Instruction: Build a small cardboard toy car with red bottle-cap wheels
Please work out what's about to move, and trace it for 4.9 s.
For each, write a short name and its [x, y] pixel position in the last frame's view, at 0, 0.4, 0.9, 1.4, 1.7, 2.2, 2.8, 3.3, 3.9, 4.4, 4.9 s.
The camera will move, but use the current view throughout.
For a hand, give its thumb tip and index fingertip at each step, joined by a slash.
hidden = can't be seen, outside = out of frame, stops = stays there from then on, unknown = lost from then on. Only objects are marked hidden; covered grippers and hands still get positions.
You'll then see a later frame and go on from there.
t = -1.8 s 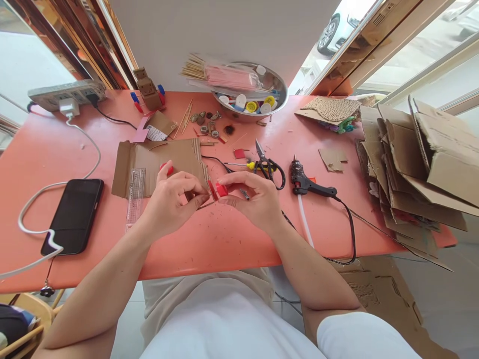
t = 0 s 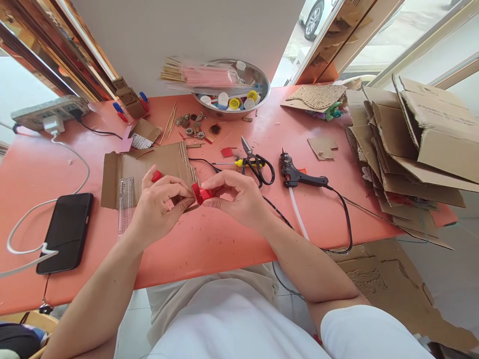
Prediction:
red bottle cap: [206, 193] [205, 193] [205, 192] [206, 191] [205, 191] [206, 190] [205, 190] [186, 179] [187, 174] [176, 169] [179, 174]
small cardboard car body with axle: [192, 198] [191, 198] [191, 196] [192, 197] [192, 197] [192, 196] [191, 195] [174, 182] [175, 175] [163, 172] [168, 175]
black hot glue gun: [294, 174] [294, 174] [294, 174] [294, 174] [294, 174] [294, 174] [294, 174] [293, 173] [431, 130] [235, 164] [234, 170]
left hand: [188, 194]/[189, 205] [189, 192]/[190, 204] [187, 191]/[189, 204] [188, 191]/[190, 204] [188, 191]/[190, 203] [189, 191]/[190, 204] [188, 189]/[190, 202] [177, 183]/[177, 187] [174, 177]/[173, 184] [161, 170]/[163, 180] [164, 173]/[166, 190]
right hand: [195, 206]/[205, 196] [193, 208]/[202, 194] [192, 204]/[201, 194] [191, 202]/[201, 194] [188, 200]/[200, 193] [185, 196]/[201, 194] [190, 198]/[200, 190] [301, 179]/[295, 167] [367, 136]/[338, 142] [228, 174]/[230, 191] [226, 178]/[230, 193]

